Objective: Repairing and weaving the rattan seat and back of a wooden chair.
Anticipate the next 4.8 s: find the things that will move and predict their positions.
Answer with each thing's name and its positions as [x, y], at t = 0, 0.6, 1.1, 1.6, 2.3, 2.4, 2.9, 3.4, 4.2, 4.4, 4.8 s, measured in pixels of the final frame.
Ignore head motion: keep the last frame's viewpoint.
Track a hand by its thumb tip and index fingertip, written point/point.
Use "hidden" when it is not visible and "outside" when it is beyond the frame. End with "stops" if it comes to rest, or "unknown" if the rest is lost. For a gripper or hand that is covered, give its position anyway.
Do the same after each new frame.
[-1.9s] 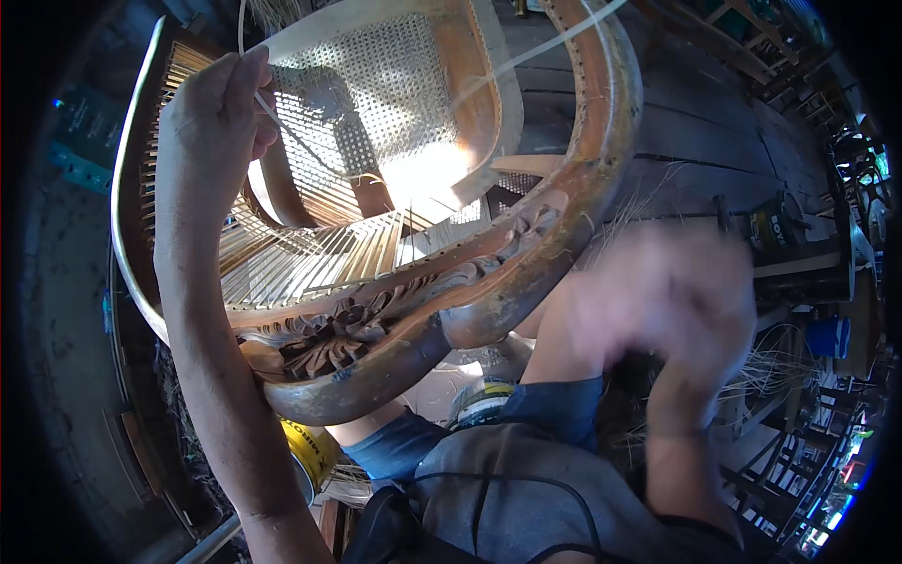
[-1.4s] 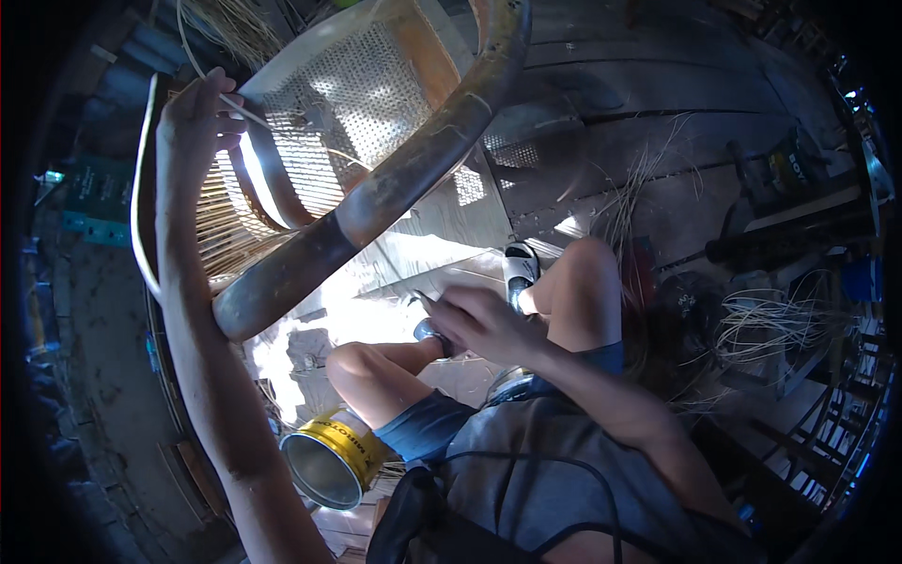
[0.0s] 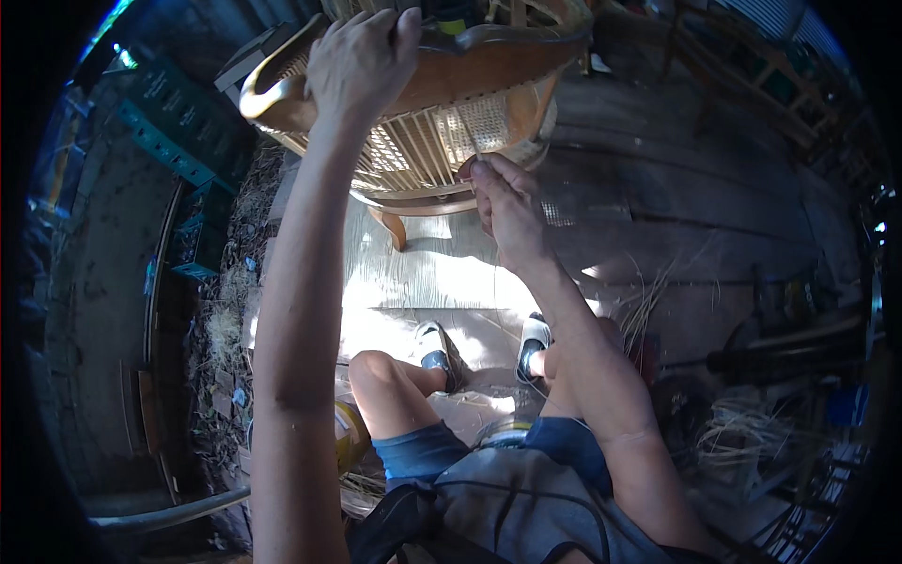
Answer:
thin rattan strand: [469, 141] [449, 93] [460, 118] [478, 126] [483, 137] [480, 139] [481, 164] [497, 201] [497, 196] [484, 194] [495, 190]
left hand: [421, 10]/[402, 19] [424, 63]/[425, 73] [461, 133]/[470, 156] [478, 180]/[482, 203] [479, 183]/[483, 204] [478, 184]/[482, 204] [489, 221]/[495, 227] [499, 317]/[511, 328] [508, 322]/[516, 327] [499, 320]/[514, 316] [501, 275]/[512, 271]
right hand: [474, 168]/[459, 188] [458, 116]/[449, 125] [504, 155]/[494, 170] [479, 159]/[473, 168] [461, 51]/[475, 64] [456, 49]/[459, 65] [494, 233]/[494, 277] [496, 197]/[491, 201] [480, 182]/[474, 186] [469, 172]/[466, 180] [467, 162]/[465, 174]

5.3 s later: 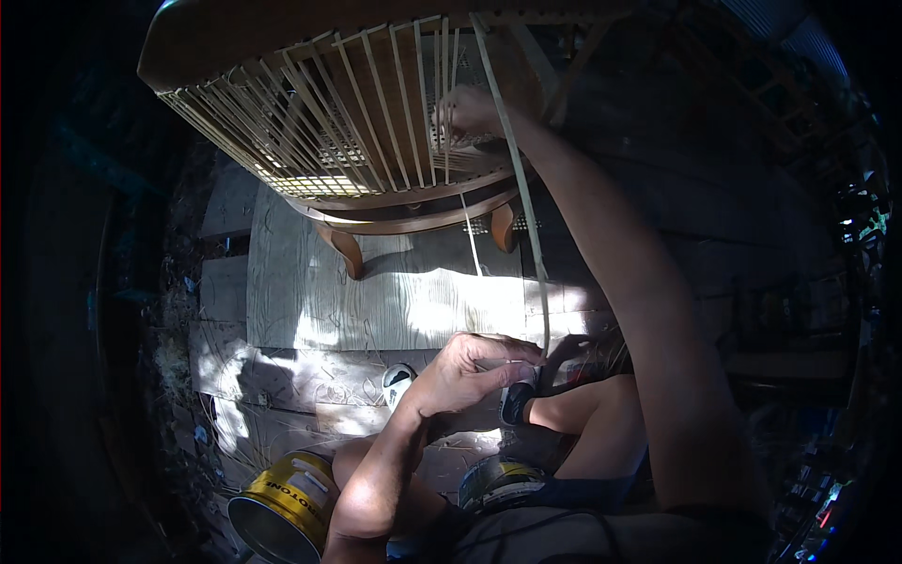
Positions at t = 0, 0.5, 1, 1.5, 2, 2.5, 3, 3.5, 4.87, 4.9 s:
wooden chair with rattan weave: [388, 113] [388, 113] [388, 113] [388, 113] [388, 113] [393, 91] [392, 93] [392, 93] [392, 111] [392, 114]
thin rattan strand: [527, 204] [531, 172] [483, 96] [471, 93] [465, 84] [445, 116] [465, 66] [450, 52] hidden hidden
left hand: [528, 377]/[541, 366] [522, 332]/[484, 252] [506, 330]/[489, 271] [511, 336]/[500, 288] [513, 342]/[508, 296] outside outside outside outside outside
right hand: [433, 110]/[438, 119] [453, 131]/[454, 133] [448, 30]/[444, 36] [426, 117]/[418, 123] [427, 108]/[422, 115] [416, 37]/[426, 7] [443, 40]/[439, 40] [459, 27]/[442, 64] [726, 32]/[628, 81] unknown

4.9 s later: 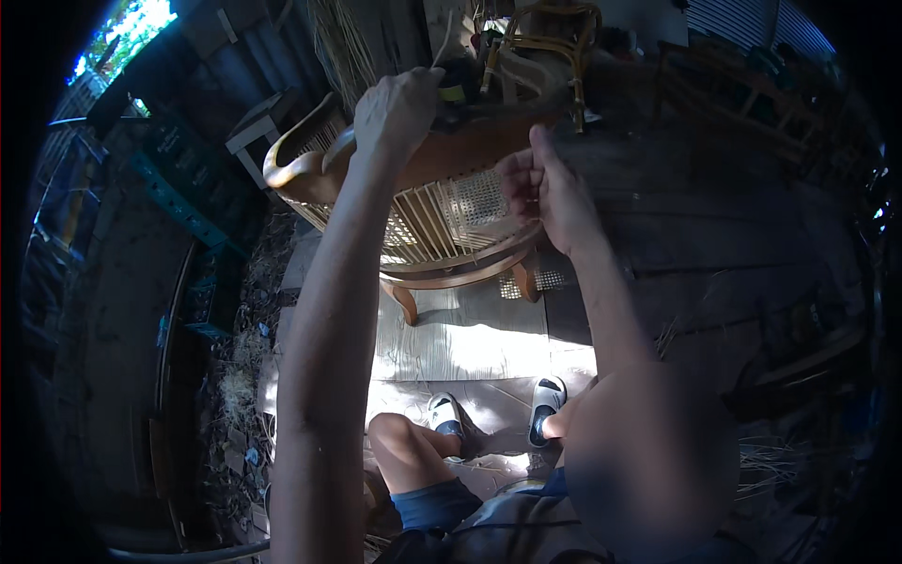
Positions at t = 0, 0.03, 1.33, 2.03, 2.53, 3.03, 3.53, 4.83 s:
wooden chair with rattan weave: [430, 204] [430, 207] [463, 379] [464, 381] [459, 378] [456, 375] [450, 361] [438, 223]
thin rattan strand: [444, 45] [456, 62] [491, 387] [499, 384] [489, 393] [501, 425] [488, 470] [456, 236]
left hand: [432, 83]/[422, 90] [434, 89]/[425, 96] [490, 532]/[481, 526] [486, 530]/[480, 525] [481, 528]/[475, 522] [474, 519]/[468, 516] [442, 491]/[439, 487] [364, 174]/[361, 162]
right hand: [534, 144]/[505, 184] [546, 117]/[508, 165] [500, 437]/[512, 436] [504, 433]/[516, 431] [507, 446]/[520, 442] [517, 435]/[528, 420] [510, 458]/[503, 456] [485, 246]/[480, 247]

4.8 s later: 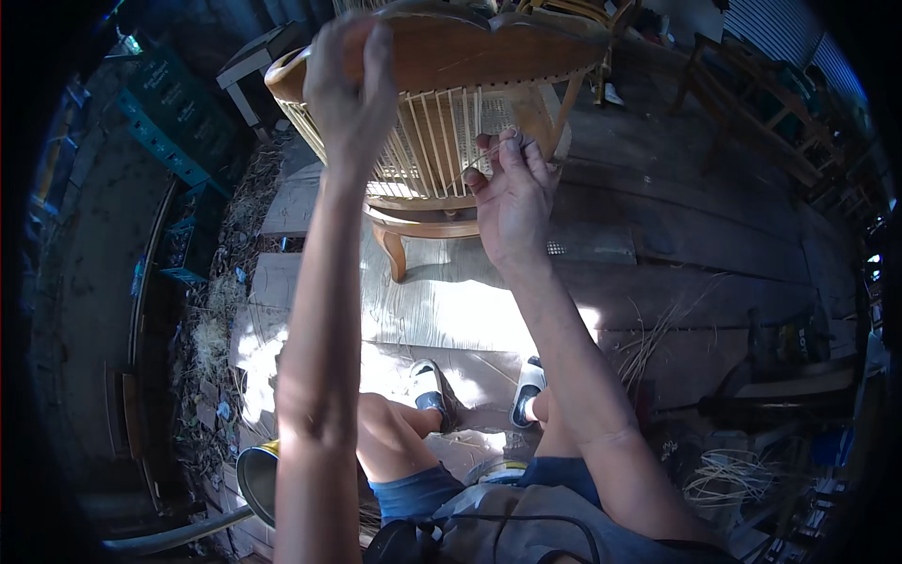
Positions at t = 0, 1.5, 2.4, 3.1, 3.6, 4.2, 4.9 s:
thin rattan strand: [476, 127] [477, 170] [481, 151] [486, 192] [471, 127] stops
left hand: [380, 31]/[377, 24] [463, 112]/[454, 122] [461, 116]/[455, 113] [490, 219]/[489, 219] [468, 148]/[463, 146] [470, 155]/[466, 146] [460, 148]/[460, 145]
right hand: [512, 141]/[506, 142] [479, 200]/[474, 215] [494, 107]/[502, 122] [480, 156]/[478, 171] [499, 179]/[504, 179] [484, 171]/[480, 161] [480, 175]/[469, 169]

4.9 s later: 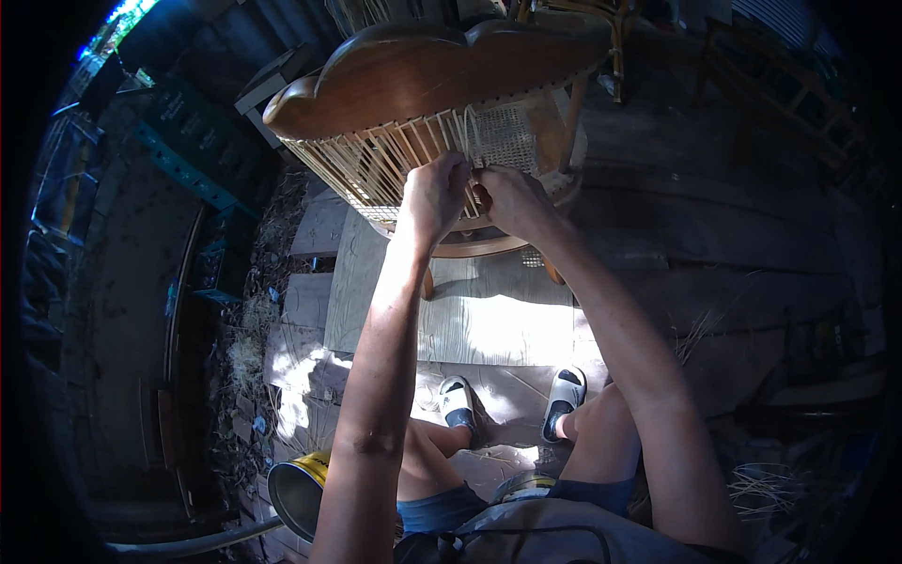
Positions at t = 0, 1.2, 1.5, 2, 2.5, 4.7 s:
wooden chair with rattan weave: [444, 148] [444, 148] [444, 148] [444, 150] [449, 147] [456, 178]
thin rattan strand: [472, 141] [464, 140] [445, 127] [444, 121] [453, 109] [406, 130]
left hand: [464, 165]/[464, 161] [462, 178]/[456, 171] [437, 142]/[432, 140] [452, 124]/[434, 136] [447, 113]/[435, 127] [403, 212]/[404, 215]
right hand: [489, 191]/[478, 185] [483, 186]/[468, 176] [498, 67]/[487, 19] [470, 87]/[439, 5] [467, 90]/[439, 11] [698, 467]/[704, 456]

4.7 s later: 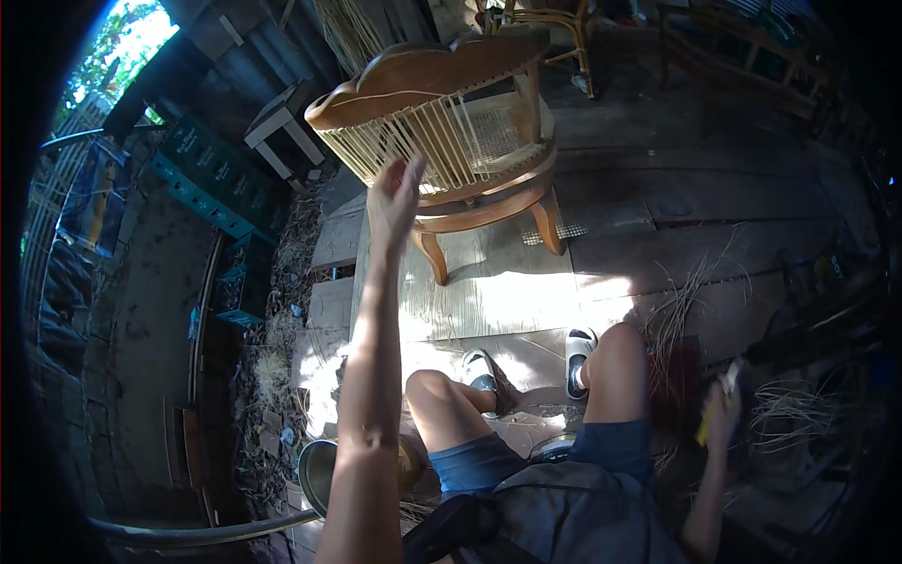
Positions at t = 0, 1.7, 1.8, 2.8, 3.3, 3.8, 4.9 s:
yellow-handled cutters: [716, 406] [600, 455] [603, 451] [654, 446] [684, 436] [708, 398] [679, 373]
long loose rattan strand: hidden hidden hidden [648, 444] [588, 428] [478, 389] [651, 388]
left hand: [419, 159]/[418, 169] [395, 365]/[389, 366] [393, 363]/[388, 365] [337, 249]/[345, 200] unknown
right hand: [715, 385]/[719, 376] [601, 465]/[601, 458] [603, 459]/[604, 451] [655, 449]/[657, 445] [678, 439]/[681, 441] [692, 415]/[694, 408] [679, 382]/[682, 376]

